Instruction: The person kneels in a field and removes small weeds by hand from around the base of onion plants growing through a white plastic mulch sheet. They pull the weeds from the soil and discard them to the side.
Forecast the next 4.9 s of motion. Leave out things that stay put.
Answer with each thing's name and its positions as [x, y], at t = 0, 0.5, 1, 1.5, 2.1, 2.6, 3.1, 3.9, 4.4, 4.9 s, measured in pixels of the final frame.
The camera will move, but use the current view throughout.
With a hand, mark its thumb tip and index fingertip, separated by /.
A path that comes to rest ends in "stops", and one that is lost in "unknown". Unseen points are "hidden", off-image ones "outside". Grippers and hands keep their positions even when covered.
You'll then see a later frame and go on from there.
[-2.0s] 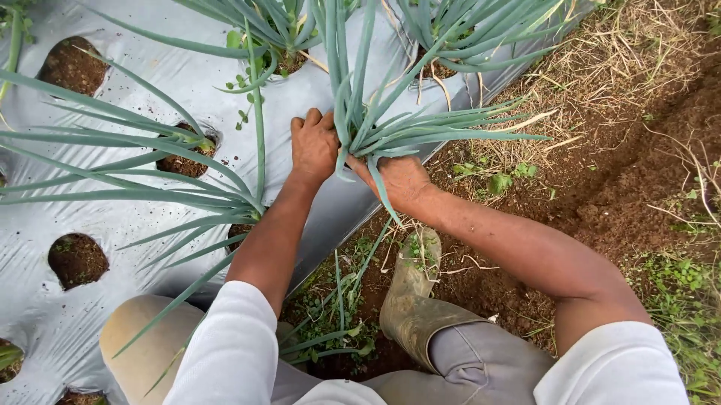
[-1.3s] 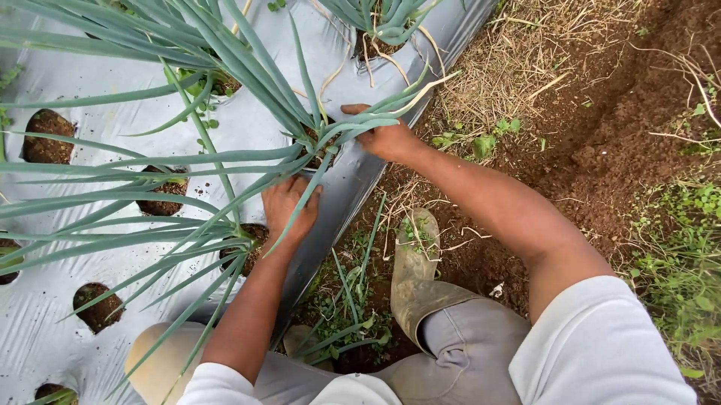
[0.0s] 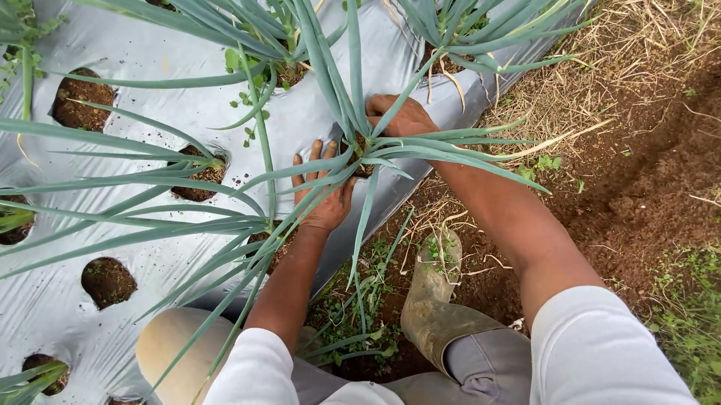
left hand: [354, 175]/[349, 155] [354, 173]/[350, 154] [355, 163]/[348, 144] [350, 150]/[348, 147] [345, 191]/[343, 183] [321, 130]/[308, 121] [323, 152]/[313, 140] [322, 159]/[305, 132] [341, 179]/[323, 146] [335, 198]/[319, 162]
right hand: [371, 129]/[375, 124] [397, 204]/[399, 200] [373, 161]/[380, 170] [398, 149]/[401, 146] [402, 135]/[401, 125] [361, 102]/[362, 89] [315, 111]/[312, 100] [335, 137]/[334, 133] [370, 146]/[368, 137] [389, 211]/[375, 190]

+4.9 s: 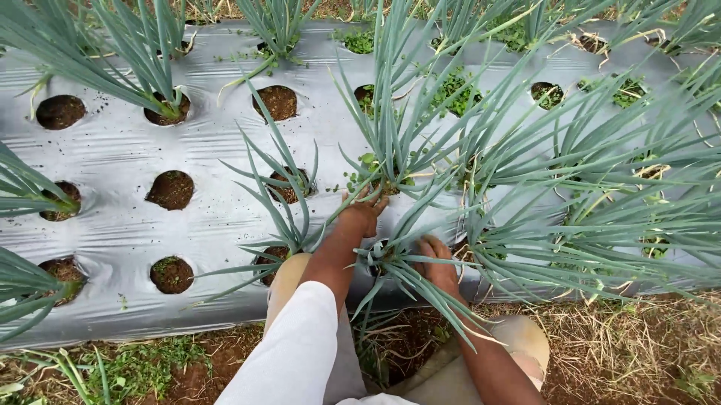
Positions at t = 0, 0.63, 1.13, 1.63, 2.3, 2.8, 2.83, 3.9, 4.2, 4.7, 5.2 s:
left hand: [377, 229]/[385, 198] [391, 231]/[398, 192] [399, 209]/[392, 193] [389, 213]/[380, 189] [382, 202]/[373, 174] [387, 200]/[380, 172] [387, 199]/[380, 172] [370, 182]/[367, 179] [379, 188]/[370, 166] [381, 184]/[373, 168] [375, 170]/[370, 174]
right hand: [411, 263]/[414, 242] [410, 243]/[413, 219] [422, 203]/[424, 199] [402, 198]/[410, 188] [400, 178]/[408, 168] [405, 174]/[408, 167] [403, 177]/[406, 170] [393, 185]/[404, 174] [408, 174]/[421, 158] [399, 174]/[404, 178] [394, 180]/[404, 172]

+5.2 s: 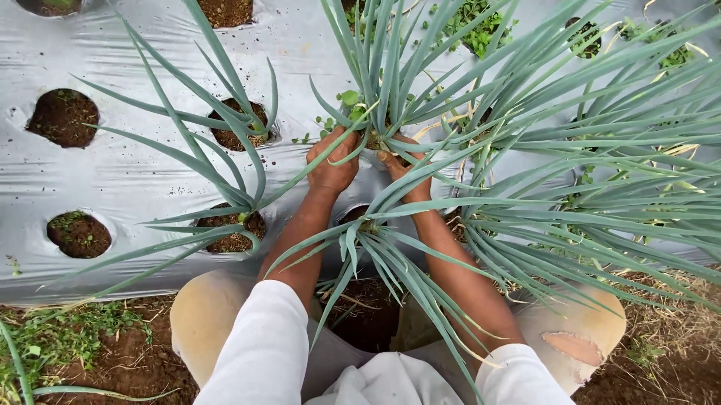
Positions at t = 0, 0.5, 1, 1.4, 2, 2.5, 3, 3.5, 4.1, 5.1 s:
left hand: [359, 139]/[353, 144] [376, 144]/[364, 145] [371, 144]/[364, 140] [369, 137]/[371, 140] [363, 134]/[365, 147] [364, 135]/[363, 139] [326, 167]/[324, 170] [360, 155]/[347, 116] [357, 115]/[356, 123] [357, 111]/[370, 84]
right hand: [381, 152]/[393, 141] [397, 143]/[403, 156] [392, 145]/[393, 150] [392, 144]/[395, 146] [388, 147]/[392, 147] [389, 148]/[391, 147] [384, 148]/[390, 143] [385, 145]/[394, 139] [384, 149]/[386, 153] [384, 150]/[386, 146]

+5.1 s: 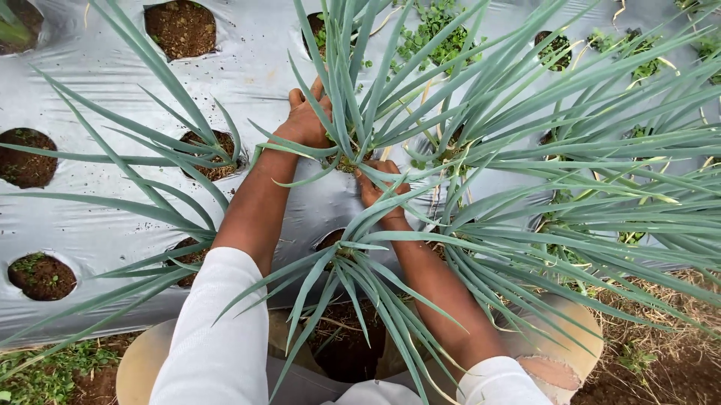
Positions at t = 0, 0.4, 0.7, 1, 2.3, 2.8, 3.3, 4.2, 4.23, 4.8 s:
broad-leaved green weed clump: hidden hidden hidden [332, 142] [301, 147] [297, 144] [296, 140] [305, 149] [311, 151] [325, 147]
long withered yellow onion leaf: [388, 151] [388, 151] [388, 151] [388, 151] hidden [391, 90] hidden hidden hidden hidden
left hand: [330, 129]/[342, 101] [333, 125]/[341, 111] [336, 131]/[342, 123] [335, 139]/[343, 127] [297, 158]/[290, 151] [291, 153]/[286, 147] [292, 149]/[286, 146] [306, 145]/[300, 137] [311, 147]/[308, 142] [317, 133]/[310, 135]
right hand: [358, 172]/[361, 167] [357, 168]/[360, 171] [355, 168]/[361, 169] [356, 169]/[361, 169] [360, 125]/[351, 113] [378, 108]/[383, 110] [354, 117]/[356, 125] [376, 175]/[372, 187] [375, 175]/[370, 181] [370, 180]/[364, 175]

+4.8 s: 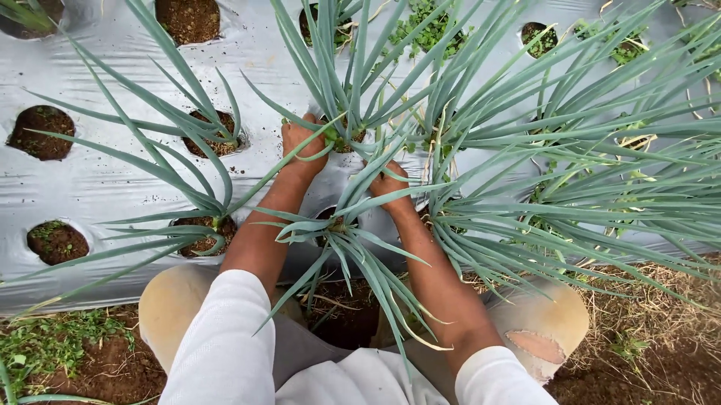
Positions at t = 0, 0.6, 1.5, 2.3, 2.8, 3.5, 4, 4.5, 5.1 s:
broad-leaved green weed clump: [329, 133] [335, 148] [329, 263] [371, 337] [371, 337] hidden hidden hidden hidden
long withered yellow onion leaf: hidden hidden [411, 189] [354, 294] hidden hidden hidden hidden hidden
curled pale dry onion leaf: hidden hidden hidden hidden hidden outside outside [384, 44] [422, 37]
left hand: [323, 125]/[318, 127] [336, 153]/[331, 139] [342, 260]/[334, 262] [347, 318]/[331, 296] [289, 202]/[296, 174] [285, 111]/[260, 89] [308, 137]/[296, 111] [317, 143]/[292, 104] [318, 138]/[294, 101]
right hand: [372, 168]/[367, 164] [371, 169]/[366, 167] [384, 214]/[379, 212] [347, 284]/[352, 288] [373, 205]/[372, 197] [356, 115]/[354, 100] [347, 130]/[335, 137] [321, 93]/[334, 75] [365, 79]/[358, 74]

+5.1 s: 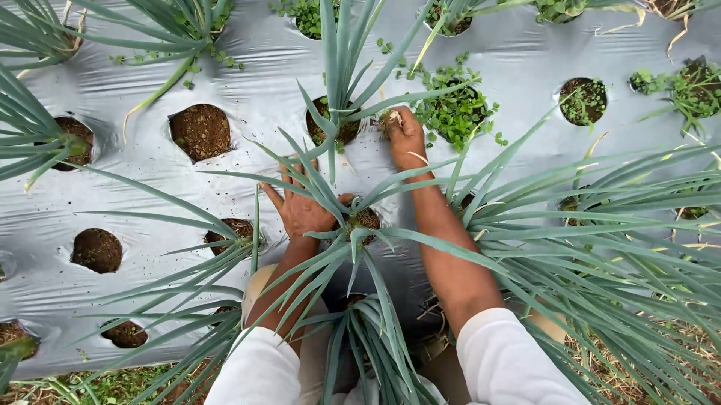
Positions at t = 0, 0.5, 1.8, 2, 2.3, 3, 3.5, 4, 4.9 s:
curled pale dry onion leaf: [412, 154] hidden [460, 156] [465, 156] [454, 156] [453, 176] [505, 156] [467, 164] [425, 170]
left hand: [339, 191]/[313, 155] [348, 194]/[315, 155] [348, 194]/[311, 160] [348, 193]/[312, 159] [349, 192]/[313, 158] [343, 174]/[309, 154] [321, 145]/[315, 138] [310, 144]/[304, 141] [307, 137]/[303, 125]
right hand: [386, 121]/[378, 116] [339, 138]/[347, 134] [365, 111]/[361, 107] [360, 117]/[358, 109] [359, 117]/[351, 111] [354, 127]/[358, 119] [346, 124]/[358, 132] [346, 129]/[355, 126] [354, 132]/[354, 117]

